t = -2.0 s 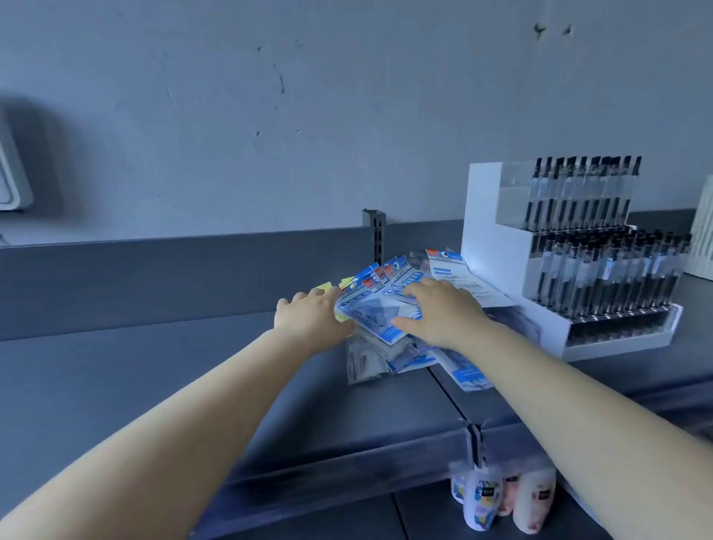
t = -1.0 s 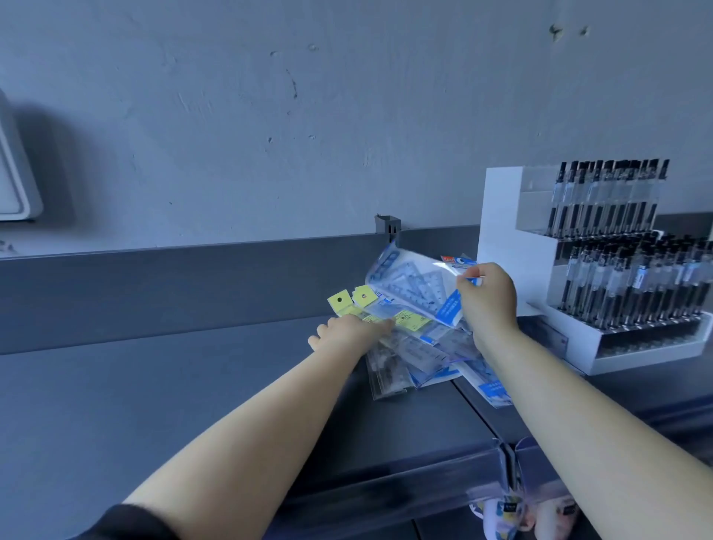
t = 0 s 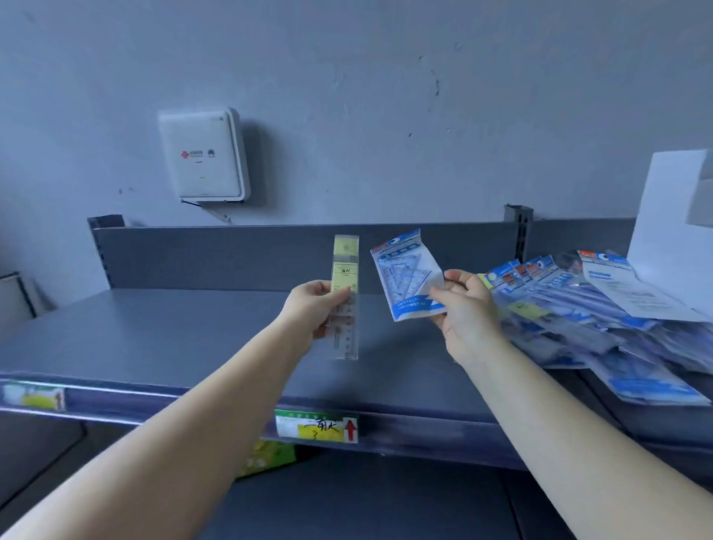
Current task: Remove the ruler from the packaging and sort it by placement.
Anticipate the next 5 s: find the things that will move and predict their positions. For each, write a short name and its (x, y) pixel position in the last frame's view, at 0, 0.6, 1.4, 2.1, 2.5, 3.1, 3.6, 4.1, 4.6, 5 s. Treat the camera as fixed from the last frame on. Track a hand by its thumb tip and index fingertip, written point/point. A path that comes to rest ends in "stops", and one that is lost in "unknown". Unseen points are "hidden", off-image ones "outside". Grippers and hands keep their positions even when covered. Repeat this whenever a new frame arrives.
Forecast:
blue set square packet: (408, 276) (334, 320) stops
clear ruler with yellow label: (345, 296) (237, 307) (103, 322) (90, 327) stops
clear ruler with yellow label: hidden hidden hidden hidden hidden (479, 324) (470, 332) (377, 273) (123, 274) (62, 291)
clear ruler with yellow label: hidden hidden hidden hidden (472, 314) (497, 297) (521, 282) (419, 269) (198, 285) (118, 288)
left hand: (350, 286)/(346, 293) (248, 297)/(243, 303) (118, 295)/(105, 299) (295, 294)/(296, 279) (428, 313)/(424, 299) (479, 322)/(456, 324) (473, 334)/(455, 326) (361, 290)/(369, 288) (151, 295)/(146, 293) (86, 306)/(87, 301)
right hand: (429, 291)/(442, 275) (347, 311)/(347, 301) (202, 305)/(192, 306) (350, 308)/(351, 304) (484, 317)/(484, 311) (518, 306)/(528, 312) (533, 288)/(537, 303) (424, 287)/(417, 280) (200, 306)/(199, 296) (122, 307)/(117, 298)

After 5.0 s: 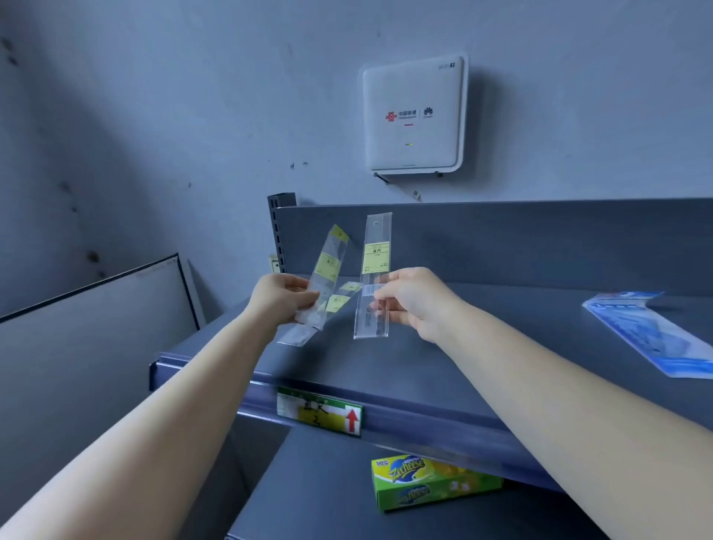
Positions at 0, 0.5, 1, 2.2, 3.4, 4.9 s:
clear ruler with yellow label: (323, 277) (311, 316) (339, 311) hidden hidden hidden
clear ruler with yellow label: (374, 276) (331, 324) (331, 324) (331, 324) (331, 324) hidden
clear ruler with yellow label: hidden hidden outside outside (353, 281) hidden
clear ruler with yellow label: hidden hidden outside outside (419, 275) hidden
left hand: (318, 295)/(313, 289) (327, 290)/(328, 285) (576, 295)/(570, 282) outside (346, 291)/(338, 279) outside
right hand: (376, 299)/(371, 287) (389, 291)/(385, 290) (672, 312)/(655, 301) outside (407, 289)/(403, 278) outside

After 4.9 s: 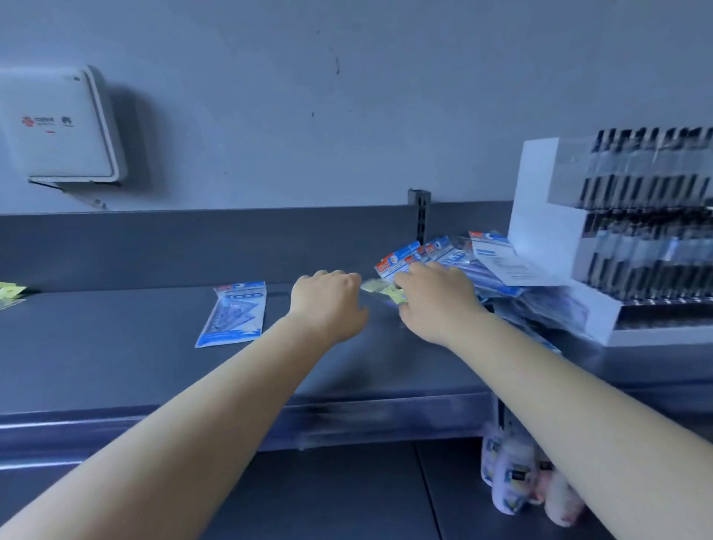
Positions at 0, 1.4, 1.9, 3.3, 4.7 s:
blue set square packet: hidden (478, 257) (461, 260) (314, 231) (218, 319)
blue set square packet: hidden (496, 239) (491, 224) (379, 242) (241, 309)
left hand: (361, 296)/(354, 280) (434, 231)/(432, 237) (418, 220)/(412, 225) (294, 221)/(299, 226) (393, 292)/(379, 292)
right hand: (399, 291)/(396, 281) (521, 233)/(511, 238) (511, 229)/(507, 225) (396, 253)/(392, 243) (448, 297)/(490, 280)

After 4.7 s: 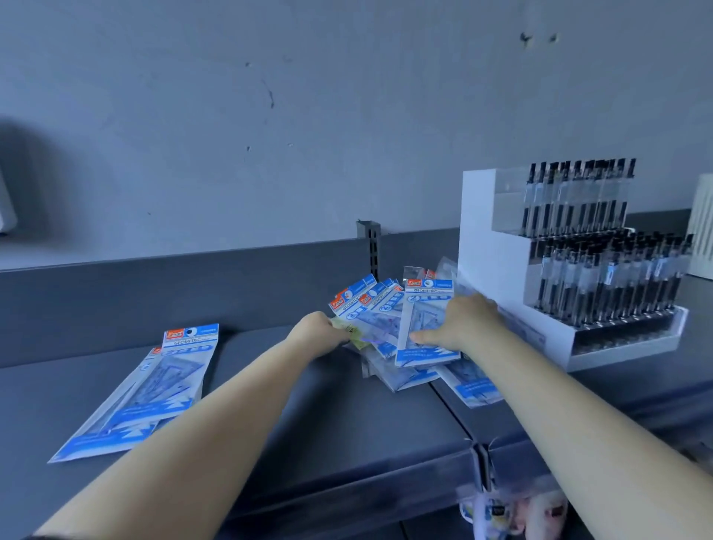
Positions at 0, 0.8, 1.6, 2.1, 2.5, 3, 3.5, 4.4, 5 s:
blue set square packet: (427, 321) (419, 276) (187, 315) (187, 365) stops
translucent purple ruler: hidden (340, 286) (72, 318) outside outside outside stops
blue set square packet: hidden (375, 332) (375, 332) (375, 332) (375, 332) (375, 332) (375, 350) (393, 282) (477, 266)
left hand: (349, 335)/(334, 338) (318, 295)/(324, 296) (61, 371)/(40, 364) outside outside (171, 353)/(173, 335) (364, 365)/(330, 368) (364, 269)/(361, 253) (429, 337)/(404, 336)
right hand: (407, 337)/(446, 312) (421, 285)/(417, 278) (180, 329)/(192, 316) (19, 363)/(41, 332) outside (216, 352)/(220, 336) (396, 336)/(389, 331) (403, 287)/(415, 290) (488, 275)/(487, 283)

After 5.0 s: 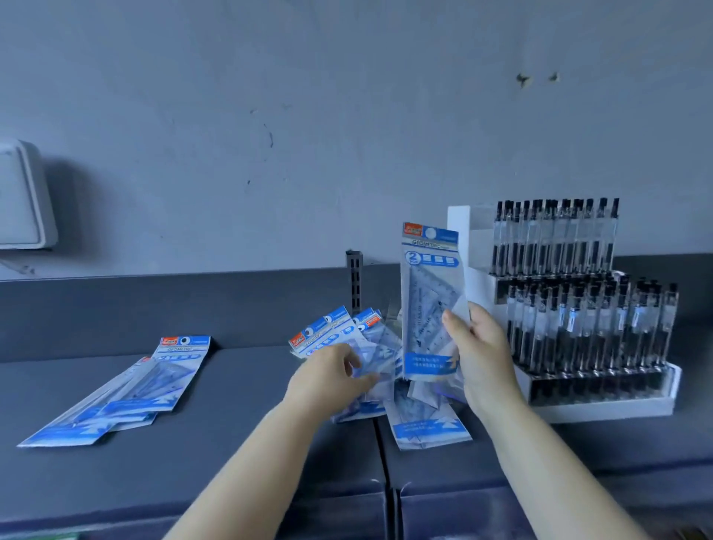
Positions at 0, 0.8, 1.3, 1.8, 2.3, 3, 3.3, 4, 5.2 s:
blue set square packet: (431, 301) (433, 319) (409, 297) (195, 326) (142, 391) stops
plain clear ruler: hidden (374, 361) (326, 292) (65, 319) outside outside hidden hidden hidden
left hand: (380, 368)/(359, 365) (378, 363)/(363, 359) (319, 331)/(314, 328) (79, 373)/(66, 364) outside outside (99, 388)/(113, 371) (379, 388)/(375, 375) (355, 380)/(359, 375)
right hand: (439, 310)/(439, 318) (444, 319)/(441, 314) (411, 302)/(409, 307) (186, 327)/(189, 333) outside outside (117, 385)/(133, 377) (441, 350)/(437, 352) (425, 357)/(420, 362)

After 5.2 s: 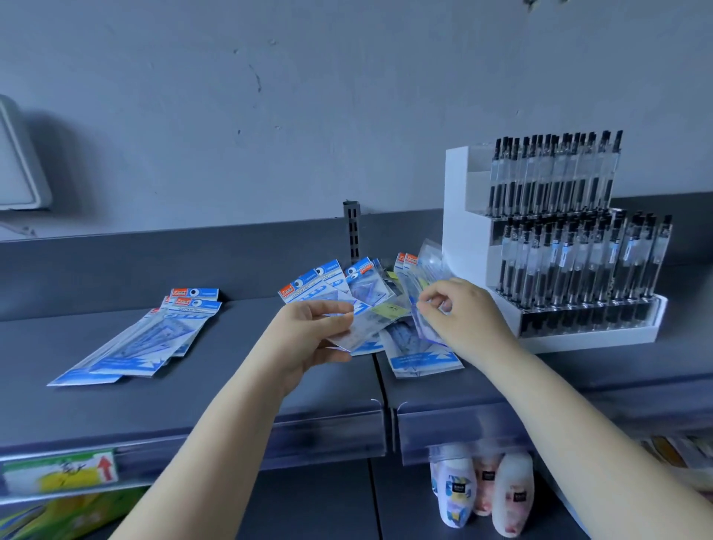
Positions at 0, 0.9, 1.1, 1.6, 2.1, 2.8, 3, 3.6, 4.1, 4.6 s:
clear ruler with yellow label: (381, 315) (352, 308) (334, 298) (342, 300) (227, 291) outside outside outside hidden hidden
blue set square packet: (325, 292) (272, 313) (282, 312) (319, 303) (169, 278) (146, 330) stops
blue set square packet: hidden hidden hidden hidden hidden hidden hidden hidden (284, 310) (327, 318)
left hand: (353, 320)/(357, 315) (282, 324)/(267, 322) (299, 328)/(267, 318) (310, 316)/(301, 300) (148, 305)/(154, 294) outside outside outside (238, 319)/(240, 312) (339, 342)/(321, 326)
right hand: (421, 298)/(417, 303) (353, 309)/(353, 314) (337, 299)/(338, 303) (343, 302)/(347, 304) (235, 291)/(236, 294) outside outside (2, 333)/(11, 332) (269, 308)/(270, 306) (351, 340)/(385, 328)

